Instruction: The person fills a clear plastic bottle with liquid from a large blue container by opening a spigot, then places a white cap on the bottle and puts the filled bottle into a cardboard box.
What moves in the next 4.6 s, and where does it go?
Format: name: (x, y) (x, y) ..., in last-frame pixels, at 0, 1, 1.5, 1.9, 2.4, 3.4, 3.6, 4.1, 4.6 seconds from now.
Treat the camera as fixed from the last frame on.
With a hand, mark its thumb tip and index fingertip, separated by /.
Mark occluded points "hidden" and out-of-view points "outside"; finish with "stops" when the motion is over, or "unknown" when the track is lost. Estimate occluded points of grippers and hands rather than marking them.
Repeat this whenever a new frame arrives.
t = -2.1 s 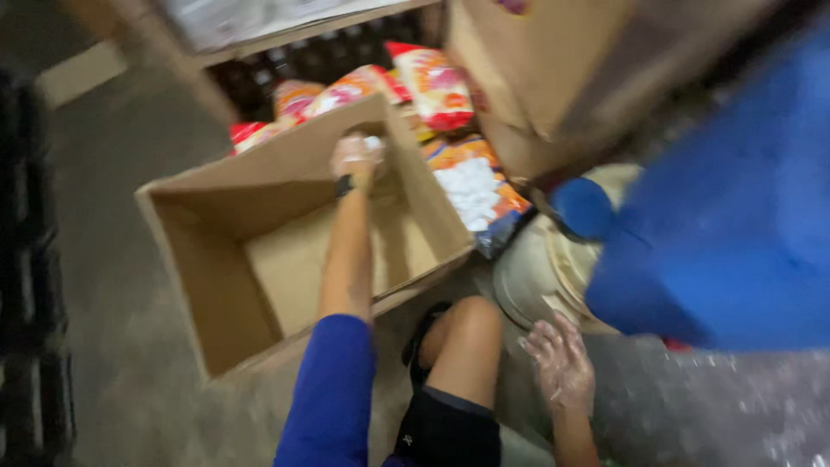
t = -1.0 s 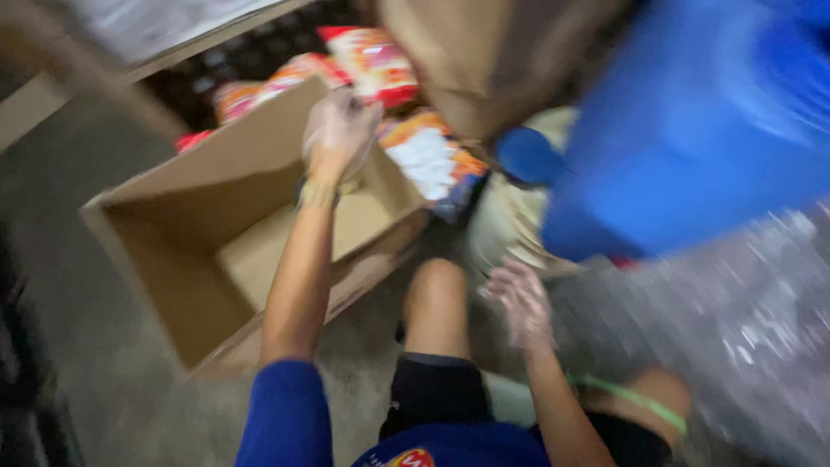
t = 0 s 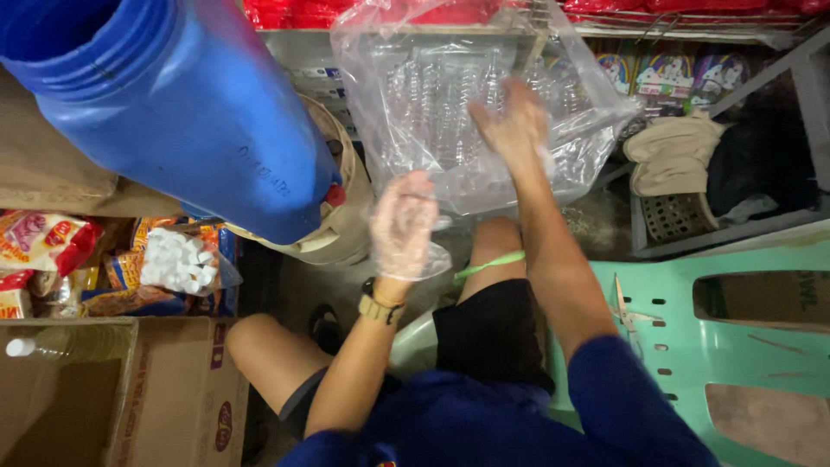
clear ribbed plastic bottle: hidden (421, 225) (371, 244) (367, 238) (371, 240) (377, 246) stops
red spigot handle: (335, 196) (335, 196) (335, 196) (335, 196) (335, 196) (335, 196) (341, 191) (343, 188) (362, 186)
left hand: (433, 208)/(418, 178) (423, 272)/(364, 217) (396, 274)/(374, 254) (395, 272)/(370, 253) (397, 270)/(372, 248) (401, 279)/(384, 261) stops
right hand: (468, 101)/(507, 74) (406, 264)/(457, 181) (373, 268)/(374, 221) (371, 258)/(374, 215) (374, 257)/(376, 213) (371, 235)/(383, 185) (348, 206)/(351, 177) (351, 194)/(336, 193) (376, 212)/(380, 181)

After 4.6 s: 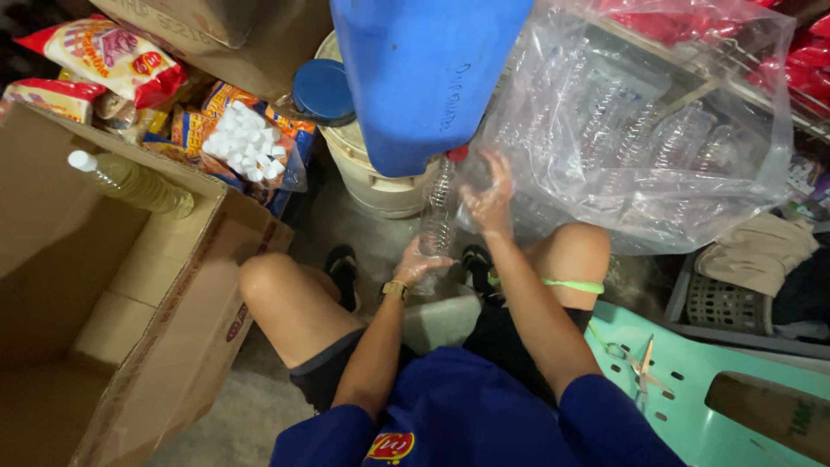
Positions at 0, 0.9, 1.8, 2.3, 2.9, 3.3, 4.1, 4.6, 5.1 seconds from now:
left hand: (449, 262)/(436, 238) (410, 236)/(439, 246) (410, 235)/(441, 244) (411, 234)/(441, 244) (412, 236)/(439, 243) (404, 236)/(439, 240) (402, 236)/(440, 240) (404, 234)/(437, 236) (409, 236)/(439, 241)
right hand: (463, 186)/(482, 156) (431, 213)/(466, 169) (454, 163)/(464, 145) (453, 159)/(461, 143) (442, 186)/(469, 147) (424, 220)/(450, 175) stops

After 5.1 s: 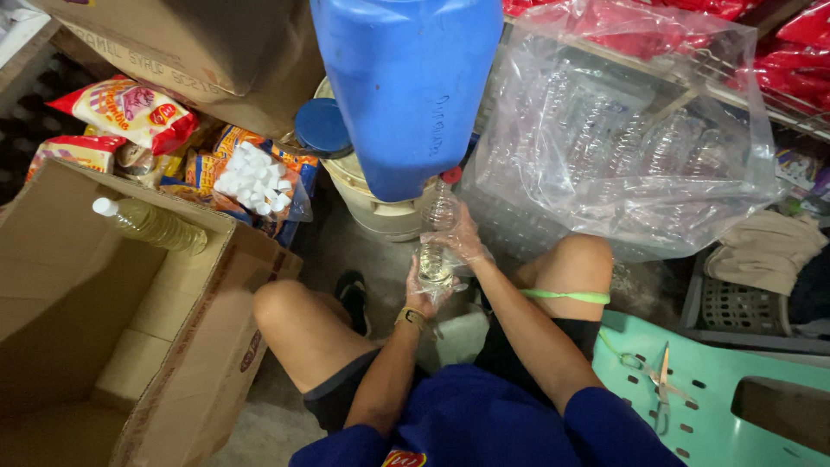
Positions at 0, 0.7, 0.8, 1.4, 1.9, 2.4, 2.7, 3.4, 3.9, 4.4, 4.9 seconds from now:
right hand: (423, 239)/(445, 196) (424, 240)/(446, 194) (434, 235)/(454, 196) (447, 178)/(452, 162) stops

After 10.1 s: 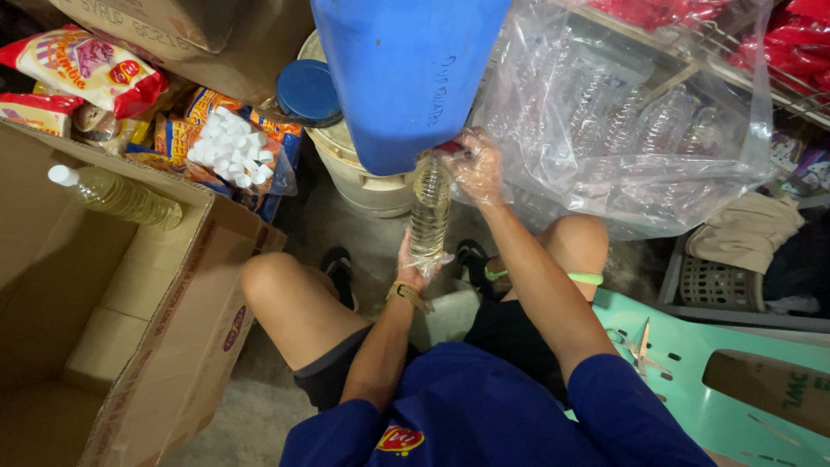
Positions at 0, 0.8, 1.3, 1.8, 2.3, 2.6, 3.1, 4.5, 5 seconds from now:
clear ribbed plastic bottle: (431, 209) (430, 210) (430, 209) (431, 209) (430, 209) (429, 209) (428, 210) (446, 217) (515, 126)
left hand: (404, 228)/(433, 233) (404, 227)/(434, 232) (404, 228)/(432, 232) (404, 228)/(432, 232) (405, 228)/(432, 234) (405, 228)/(432, 232) (403, 228)/(429, 230) (416, 229)/(440, 229) (438, 180)/(482, 170)
right hand: (439, 154)/(446, 134) (445, 153)/(449, 137) (456, 139)/(463, 157) (451, 146)/(463, 150) (443, 142)/(450, 153) (440, 177)/(456, 152) (414, 212)/(444, 163) (428, 226)/(471, 178) (490, 160)/(571, 40)

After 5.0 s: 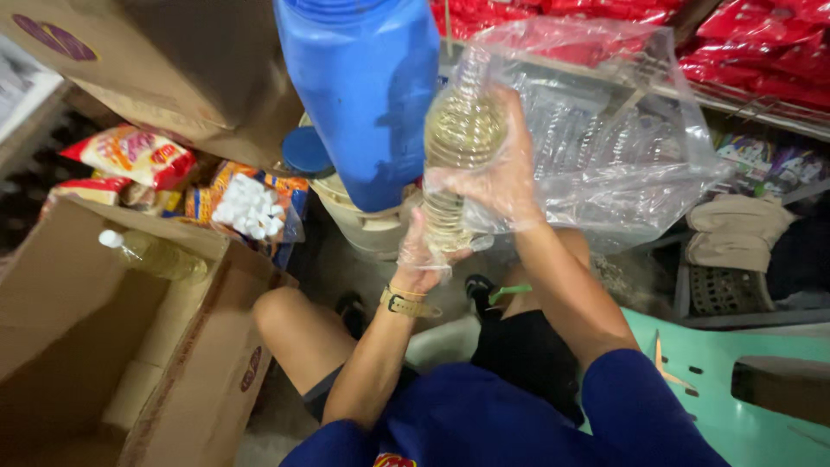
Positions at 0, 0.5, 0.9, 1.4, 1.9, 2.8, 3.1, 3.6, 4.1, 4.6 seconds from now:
clear ribbed plastic bottle: (459, 156) (438, 133) (370, 65) (335, 54) (422, 118) (512, 21) (504, 20) (505, 18) (427, 26) (345, 138)
left hand: (412, 210)/(451, 199) (400, 203)/(443, 182) (370, 211)/(372, 146) (374, 229)/(349, 155) (456, 235)/(423, 177) (610, 113)/(608, 73) (612, 104)/(613, 84) (590, 102)/(600, 77) (474, 130)/(454, 68) (398, 242)/(357, 183)
right hand: (428, 178)/(473, 87) (411, 163)/(449, 53) (342, 73)/outside (286, 83)/outside (395, 145)/(406, 4) (467, 14)/outside (450, 5)/outside (446, 20)/outside unknown

